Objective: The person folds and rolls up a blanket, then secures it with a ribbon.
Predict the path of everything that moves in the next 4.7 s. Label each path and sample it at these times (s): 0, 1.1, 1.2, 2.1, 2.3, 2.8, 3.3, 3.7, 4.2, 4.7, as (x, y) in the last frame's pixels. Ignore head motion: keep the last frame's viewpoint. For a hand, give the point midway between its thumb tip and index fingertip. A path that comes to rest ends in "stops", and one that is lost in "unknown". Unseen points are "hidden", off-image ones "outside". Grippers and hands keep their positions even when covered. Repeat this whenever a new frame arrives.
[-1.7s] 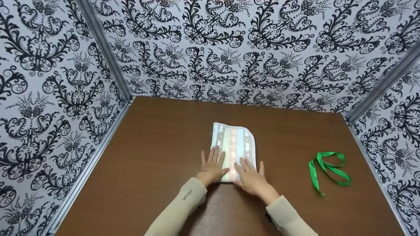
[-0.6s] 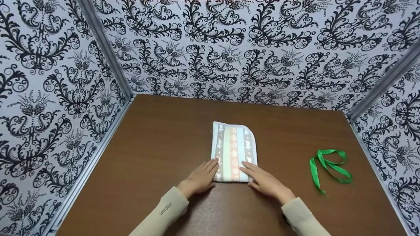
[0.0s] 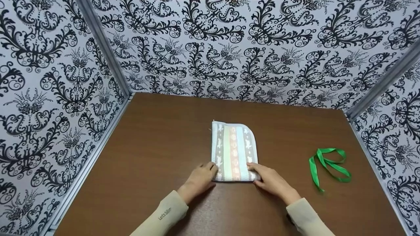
left hand: (217, 177) (215, 171) (215, 170) (216, 169) (217, 169) (215, 165) (216, 166) (220, 165) (218, 161) (217, 165)
right hand: (252, 175) (253, 173) (253, 172) (255, 169) stops

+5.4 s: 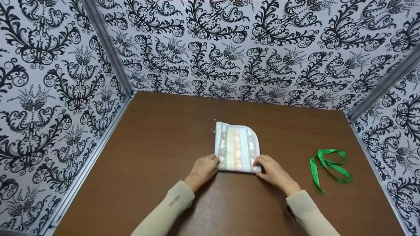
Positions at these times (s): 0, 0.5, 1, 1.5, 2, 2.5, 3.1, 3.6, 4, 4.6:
left hand: (218, 167) (220, 164) (220, 165) (218, 161) (220, 163) (220, 166) (221, 160) stops
right hand: (256, 171) (257, 169) (258, 166) (259, 164) (258, 165) (257, 168) (257, 165) stops

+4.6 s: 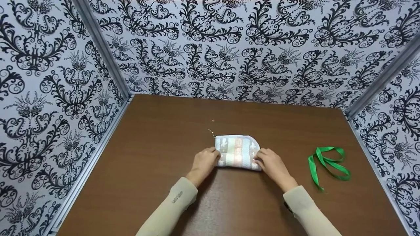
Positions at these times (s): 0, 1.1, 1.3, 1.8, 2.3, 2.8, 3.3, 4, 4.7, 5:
left hand: (220, 159) (220, 157) (220, 157) (220, 155) (219, 150) (220, 153) (220, 151) (219, 147) (234, 154) (241, 154)
right hand: (256, 162) (255, 163) (256, 163) (258, 160) (259, 155) (256, 156) (255, 154) (254, 161) (246, 173) (246, 175)

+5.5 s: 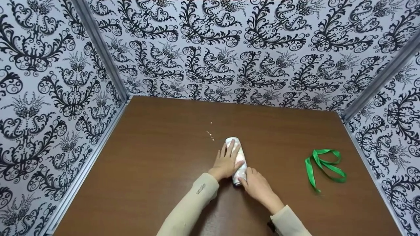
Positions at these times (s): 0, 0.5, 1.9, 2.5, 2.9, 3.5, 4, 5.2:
pastel striped blanket: (238, 161) (238, 163) (239, 163) (242, 167) stops
green satin ribbon: (324, 165) (324, 165) (324, 165) (324, 165) (324, 165) (326, 166) (317, 168) (292, 167)
left hand: (242, 154) (244, 159) (236, 163) (241, 174) (239, 171) (235, 165) (250, 171) (256, 168)
right hand: (243, 177) (242, 183) (244, 178) (250, 178) (281, 169) (309, 183) (284, 178) (259, 173)

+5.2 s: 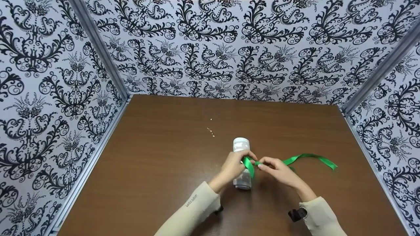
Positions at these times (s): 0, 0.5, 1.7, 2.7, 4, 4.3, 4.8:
green satin ribbon: (291, 160) (262, 160) (247, 146) (240, 158) stops
left hand: (256, 163) (237, 151) (183, 136) (176, 146) (165, 139) (160, 137) (155, 139)
right hand: (259, 168) (267, 166) (302, 155) (286, 176) (282, 180) (295, 179) (308, 173)

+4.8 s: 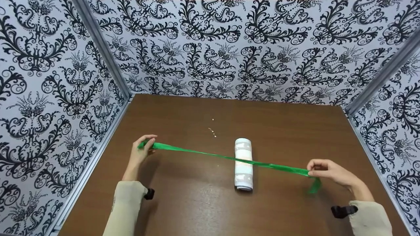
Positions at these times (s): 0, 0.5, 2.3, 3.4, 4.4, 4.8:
pastel striped blanket: (243, 165) (243, 165) (243, 165) (244, 159) (243, 146) (244, 146)
green satin ribbon: (238, 160) (233, 153) (252, 143) stops
left hand: (157, 139) (156, 142) (172, 138) (243, 165) (241, 149) (240, 147)
right hand: (311, 175) (316, 164) (302, 152) (251, 164) (250, 151) (252, 147)

